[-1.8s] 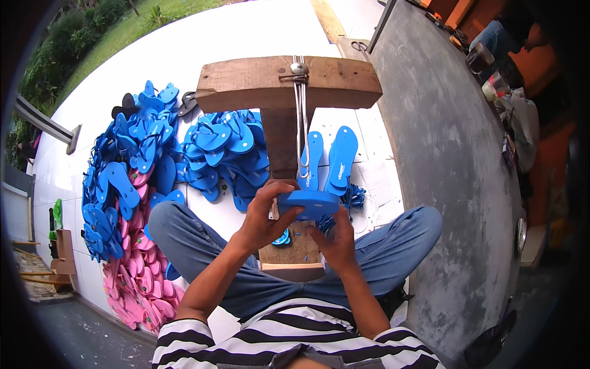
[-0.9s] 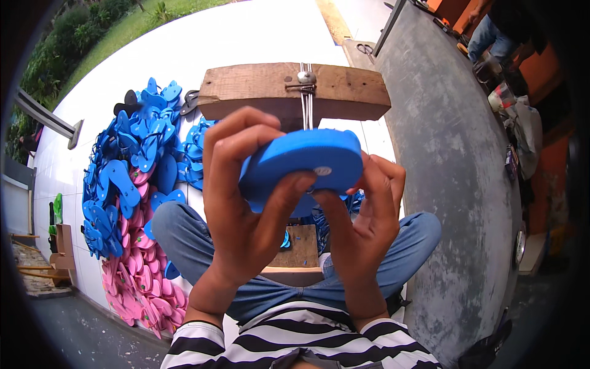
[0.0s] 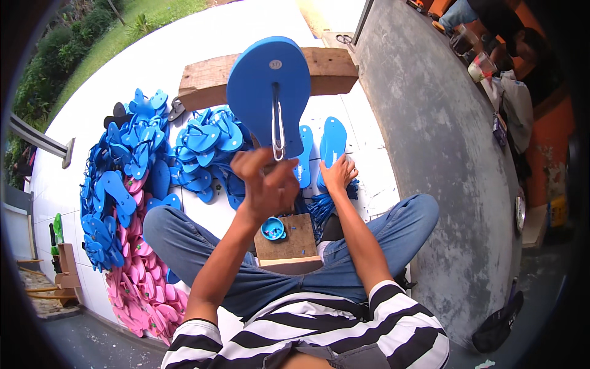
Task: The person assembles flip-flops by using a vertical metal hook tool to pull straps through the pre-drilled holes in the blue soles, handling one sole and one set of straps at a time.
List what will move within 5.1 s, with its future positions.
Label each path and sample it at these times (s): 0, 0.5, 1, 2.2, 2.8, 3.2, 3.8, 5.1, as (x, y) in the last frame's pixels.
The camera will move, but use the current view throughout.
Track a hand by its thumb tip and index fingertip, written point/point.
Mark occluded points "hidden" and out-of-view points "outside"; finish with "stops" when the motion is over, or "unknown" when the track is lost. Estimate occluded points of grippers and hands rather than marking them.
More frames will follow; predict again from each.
blue flip-flop sole: (333, 145) (343, 122) (287, 184) (232, 67) (263, 102) (283, 102) (278, 113) (278, 113)
left hand: (288, 169)/(288, 158) (310, 171)/(304, 142) (301, 208)/(303, 182) (275, 166)/(243, 132) (265, 125)/(224, 103) (274, 150)/(246, 127) (278, 176)/(251, 152) (318, 188)/(321, 199)
right hand: (322, 162)/(346, 154) (320, 168)/(350, 155) (286, 204)/(330, 178) (289, 177)/(317, 110) (290, 121)/(343, 96) (280, 159)/(296, 132) (320, 194)/(329, 189) (339, 153)/(339, 163)

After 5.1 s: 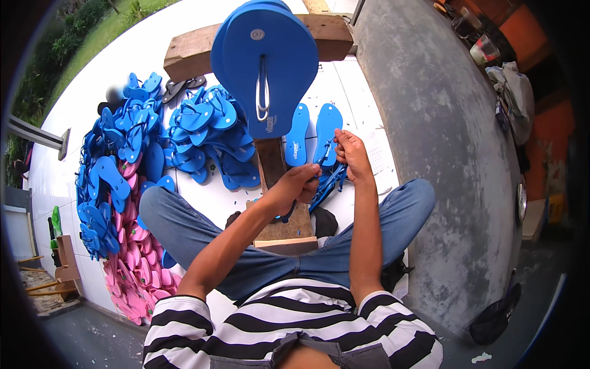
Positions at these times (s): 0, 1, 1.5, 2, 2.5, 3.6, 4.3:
blue flip-flop strap: (324, 157) (319, 166) (308, 175) (300, 189) (297, 208) (287, 227) (287, 227)
blue flip-flop strap: hidden (321, 215) (321, 215) (321, 215) (319, 221) (335, 176) (275, 181)
left hand: (315, 165)/(319, 177) (311, 193)/(316, 190) (298, 184)/(308, 181) (301, 206)/(297, 201) (298, 239)/(293, 234) (312, 185)/(309, 176) (275, 164)/(274, 168)
right hand: (338, 130)/(338, 141) (327, 126)/(318, 127) (330, 123)/(320, 123) (330, 172)/(335, 182) (328, 202)/(329, 205) (334, 167)/(338, 164) (298, 201)/(297, 204)

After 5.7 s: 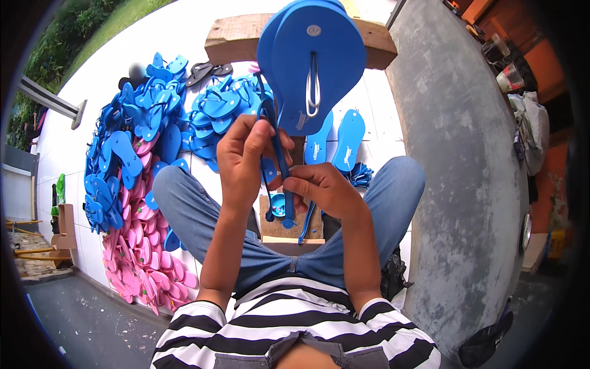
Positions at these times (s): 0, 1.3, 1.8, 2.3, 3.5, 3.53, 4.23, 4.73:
blue flip-flop sole: (315, 65) (318, 76) (319, 71) (326, 82) (314, 113) (315, 113) (298, 207) (298, 159)
blue flip-flop strap: (279, 157) (320, 123) (429, 196) (326, 107) (328, 132) (330, 133) (323, 248) (301, 227)
left hand: (259, 123)/(272, 133) (291, 49)/(294, 9) (291, 55)/(303, 15) (319, 80)/(306, 47) (316, 63)/(321, 58) (317, 63)/(324, 59) (305, 181)/(300, 164) (295, 160)/(277, 133)
right hand: (283, 184)/(271, 188) (317, 137)/(317, 133) (332, 118)/(329, 101) (335, 84)/(352, 49) (320, 86)/(321, 51) (318, 86)/(323, 43) (314, 210)/(338, 181) (327, 193)/(276, 208)

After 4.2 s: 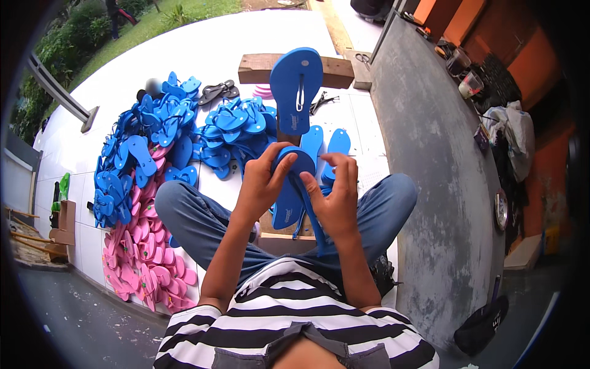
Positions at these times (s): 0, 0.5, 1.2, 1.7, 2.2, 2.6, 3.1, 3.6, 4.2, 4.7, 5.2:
blue flip-flop sole: (291, 184) (292, 144) (302, 135) (318, 97) (316, 82) (312, 87) stops
blue flip-flop strap: (310, 212) (294, 198) (302, 182) (309, 168) (313, 142) (310, 163) (310, 154) (306, 156) (308, 145) (305, 142) (310, 145)
left hand: (296, 158)/(294, 150) (290, 147)/(279, 129) (294, 144)/(290, 125) (301, 111)/(291, 93) (293, 94)/(282, 79) (307, 183)/(307, 176) (305, 176)/(303, 168) (301, 183)/(301, 178) (264, 163)/(266, 160) (255, 145)/(260, 143) (275, 148)/(282, 151)
right hand: (302, 176)/(318, 159) (312, 173)/(276, 183) (299, 152)/(313, 128) (314, 125)/(341, 94) (311, 106)/(354, 95) (305, 175)/(311, 170) (307, 168)/(309, 165) (304, 172)/(304, 166) (331, 168)/(328, 163) (338, 162)/(339, 165) (332, 168)/(332, 168)

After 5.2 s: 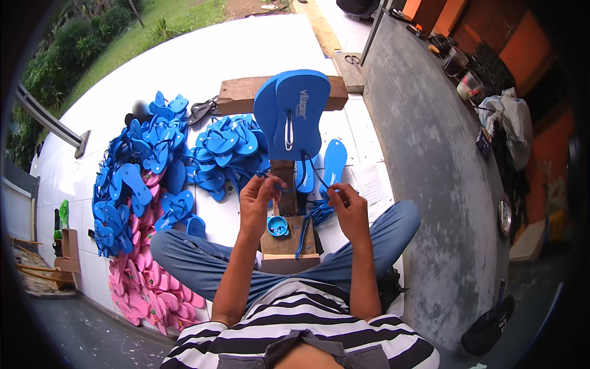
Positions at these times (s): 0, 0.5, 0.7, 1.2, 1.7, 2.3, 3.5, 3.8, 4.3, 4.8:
blue flip-flop sole: (299, 113) (299, 113) (299, 113) (299, 113) (299, 113) (299, 113) (298, 114) (302, 119) (302, 125) (302, 131)
blue flip-flop strap: (305, 169) (311, 169) (305, 168) (305, 168) (307, 167) (308, 174) (299, 181) (302, 186) (298, 143) (300, 189)
left hand: (268, 178)/(276, 179) (277, 177)/(283, 180) (267, 179)/(275, 180) (267, 181)/(274, 181) (278, 174)/(286, 179) (294, 178)/(302, 185) (291, 104)/(291, 83) (297, 108)/(291, 90) (286, 122)/(285, 107) (296, 98)/(309, 107)
right hand: (330, 191)/(330, 189) (335, 191)/(334, 188) (329, 191)/(328, 187) (338, 190)/(338, 185) (335, 187)/(335, 182) (322, 174)/(317, 166) (298, 154)/(299, 148) (299, 143)/(297, 143) (310, 142)/(311, 139) (296, 112)/(296, 90)

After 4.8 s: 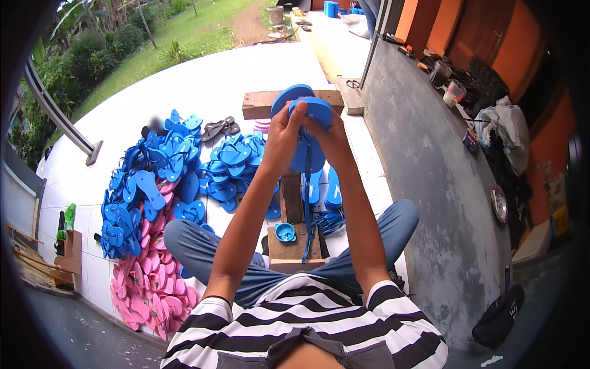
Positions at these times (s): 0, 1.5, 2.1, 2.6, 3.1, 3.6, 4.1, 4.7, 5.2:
blue flip-flop sole: (309, 134) (292, 196) (293, 180) (293, 142) (295, 122) (295, 122) (295, 122) (292, 123) (295, 129)
blue flip-flop strap: (307, 180) (329, 264) (306, 200) (284, 197) (282, 198) (319, 206) (314, 161) (299, 151) (301, 148)
left hand: (304, 106)/(314, 115) (289, 187)/(288, 186) (302, 192)/(288, 167) (305, 149)/(282, 121) (288, 145)/(268, 122) (312, 214)/(315, 202) (317, 179)/(318, 172) (283, 111)/(276, 95) (290, 115)/(284, 108)
right hand: (304, 118)/(303, 103) (288, 208)/(293, 201) (306, 184)/(306, 164) (311, 161)/(315, 155) (288, 178)/(304, 174) (317, 210)/(315, 212) (318, 154)/(318, 151) (306, 144)/(302, 167) (310, 133)/(314, 154)

